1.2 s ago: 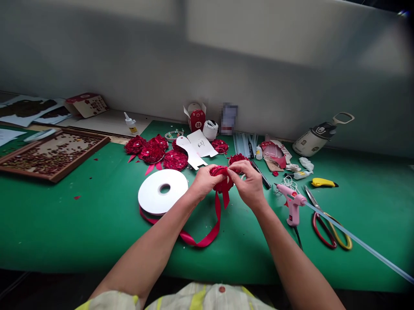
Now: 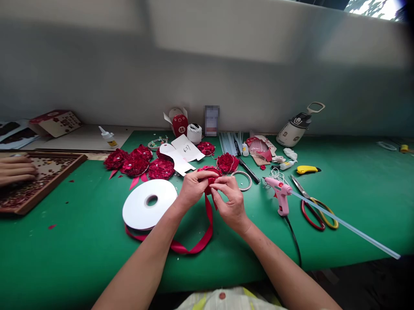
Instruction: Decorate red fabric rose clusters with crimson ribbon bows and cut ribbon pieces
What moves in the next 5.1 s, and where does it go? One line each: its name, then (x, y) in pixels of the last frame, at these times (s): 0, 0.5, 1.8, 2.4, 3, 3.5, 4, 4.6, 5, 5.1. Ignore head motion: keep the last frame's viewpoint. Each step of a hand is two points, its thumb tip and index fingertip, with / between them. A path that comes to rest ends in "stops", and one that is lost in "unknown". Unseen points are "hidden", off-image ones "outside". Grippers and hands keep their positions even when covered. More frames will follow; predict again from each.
pink hot glue gun: (280, 191) (280, 191) (280, 191) (280, 191) (280, 191) (282, 187) (285, 189) (242, 187) stops
right hand: (215, 191)/(209, 186) (246, 201)/(242, 198) (227, 193)/(225, 192) (258, 214)/(255, 214) (298, 208)/(303, 196) (276, 190)/(277, 190) (276, 195)/(272, 193) (238, 196)/(235, 191) stops

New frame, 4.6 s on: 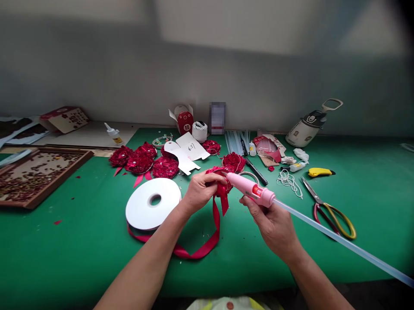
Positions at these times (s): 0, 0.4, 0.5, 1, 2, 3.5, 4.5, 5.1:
red fabric rose cluster: (219, 180) (220, 180) (219, 181) (220, 180) (220, 181) (220, 180) (219, 179) (212, 172)
pink hot glue gun: (251, 190) (250, 191) (250, 191) (251, 191) (252, 190) (255, 188) (250, 191) (303, 192)
left hand: (216, 185)/(227, 183) (217, 184)/(227, 183) (217, 184)/(228, 183) (217, 184)/(228, 184) (215, 186)/(226, 184) (215, 184)/(224, 180) (215, 183)/(223, 179) (209, 173)/(211, 168)
right hand: (247, 201)/(243, 194) (246, 203)/(243, 196) (246, 204)/(243, 195) (246, 202)/(245, 197) (248, 201)/(248, 197) (249, 200)/(249, 197) (248, 200)/(245, 193) (298, 192)/(294, 192)

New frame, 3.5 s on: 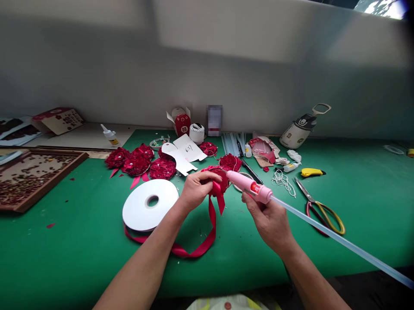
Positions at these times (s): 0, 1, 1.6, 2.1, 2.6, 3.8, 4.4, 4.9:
red fabric rose cluster: (217, 181) (216, 180) (210, 173) (212, 175) (214, 178) (220, 182) stops
crimson ribbon length: (211, 237) (210, 237) (208, 233) (213, 222) stops
pink hot glue gun: (250, 188) (246, 190) (295, 191) (284, 190) (285, 195) stops
left hand: (212, 184)/(221, 180) (213, 183)/(220, 179) (206, 174)/(209, 169) (212, 175)/(211, 169) (218, 176)/(205, 153) (224, 184)/(221, 164) (224, 185)/(221, 166) (224, 186)/(222, 168)
right hand: (245, 199)/(244, 196) (243, 199)/(241, 192) (291, 192)/(287, 192) (280, 197)/(283, 199) (239, 197)/(236, 191) (220, 177)/(219, 173) (219, 178)/(218, 174) (218, 177)/(218, 176)

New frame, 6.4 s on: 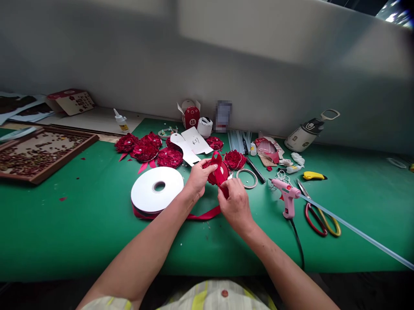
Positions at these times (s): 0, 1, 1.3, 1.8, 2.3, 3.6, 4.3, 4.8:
red fabric rose cluster: (217, 171) (210, 161) (211, 158) (208, 153) (195, 168) (220, 168) (209, 161) (214, 169)
crimson ribbon length: (213, 213) (209, 211) (213, 213) (213, 215) (206, 240) (223, 209) (219, 213) (224, 214)
left hand: (218, 166)/(216, 162) (210, 157)/(206, 153) (210, 156)/(208, 148) (210, 151)/(207, 137) (199, 162)/(194, 151) (225, 164)/(224, 162) (211, 160)/(214, 159) (218, 167)/(219, 163)
right hand: (222, 189)/(220, 192) (207, 215)/(209, 213) (220, 187)/(212, 198) (214, 182)/(208, 188) (213, 208)/(209, 199) (230, 171)/(226, 168) (216, 192)/(220, 191) (229, 197)/(228, 196)

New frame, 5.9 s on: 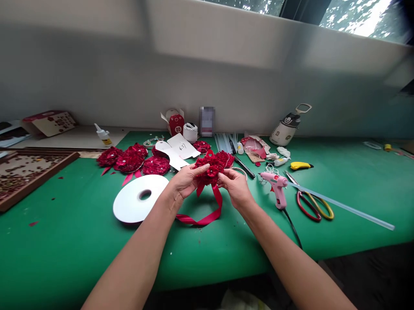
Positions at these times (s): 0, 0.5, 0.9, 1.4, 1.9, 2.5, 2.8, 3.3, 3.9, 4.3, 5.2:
red fabric rose cluster: (211, 169) (209, 165) (202, 156) (200, 159) (201, 158) (198, 158) (197, 155) (192, 158) (193, 159) (195, 159) (196, 159)
crimson ribbon length: (217, 213) (216, 212) (213, 207) (209, 209) (208, 207) (205, 209) (204, 204) stops
red and yellow handled scissors: (308, 198) (308, 198) (304, 195) (305, 222) (305, 264) (250, 201) (252, 199) (233, 192) (228, 197) stops
left hand: (210, 167)/(212, 164) (210, 167)/(210, 164) (204, 162)/(205, 154) (202, 163)/(202, 155) (201, 161)/(202, 154) (197, 159)/(199, 153) (197, 157)/(199, 152) (193, 158)/(194, 153) (194, 159)/(194, 154) (196, 159)/(196, 154) (198, 159)/(197, 154)
right hand: (217, 173)/(218, 173) (228, 182)/(226, 181) (313, 202)/(311, 200) unknown

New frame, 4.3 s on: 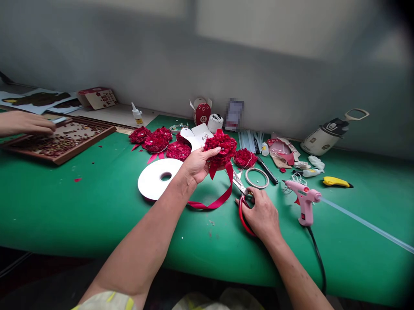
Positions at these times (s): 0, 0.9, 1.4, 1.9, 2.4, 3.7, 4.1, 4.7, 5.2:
red fabric rose cluster: (221, 150) (222, 150) (222, 150) (221, 152) (221, 152) (222, 150) (219, 146) (227, 144) (229, 141)
crimson ribbon length: (224, 196) (224, 197) (222, 200) (215, 208) (214, 207) (214, 205) (210, 202) (206, 211) (209, 218)
red and yellow handled scissors: (244, 196) (244, 195) (245, 195) (244, 195) (245, 195) (245, 195) (254, 196) (262, 205) (269, 235)
left hand: (222, 150)/(222, 145) (224, 150)/(224, 145) (224, 151)/(224, 144) (224, 152)/(224, 147) (224, 151)/(223, 146) (225, 150)/(226, 143) (220, 148)/(221, 142) (221, 146)/(227, 141) (227, 143)/(233, 135)
right hand: (241, 199)/(247, 191) (241, 199)/(247, 190) (241, 199)/(247, 190) (241, 200)/(247, 191) (241, 200)/(247, 190) (241, 200)/(247, 191) (246, 201)/(250, 194) (266, 217)/(248, 200) (267, 240)/(243, 213)

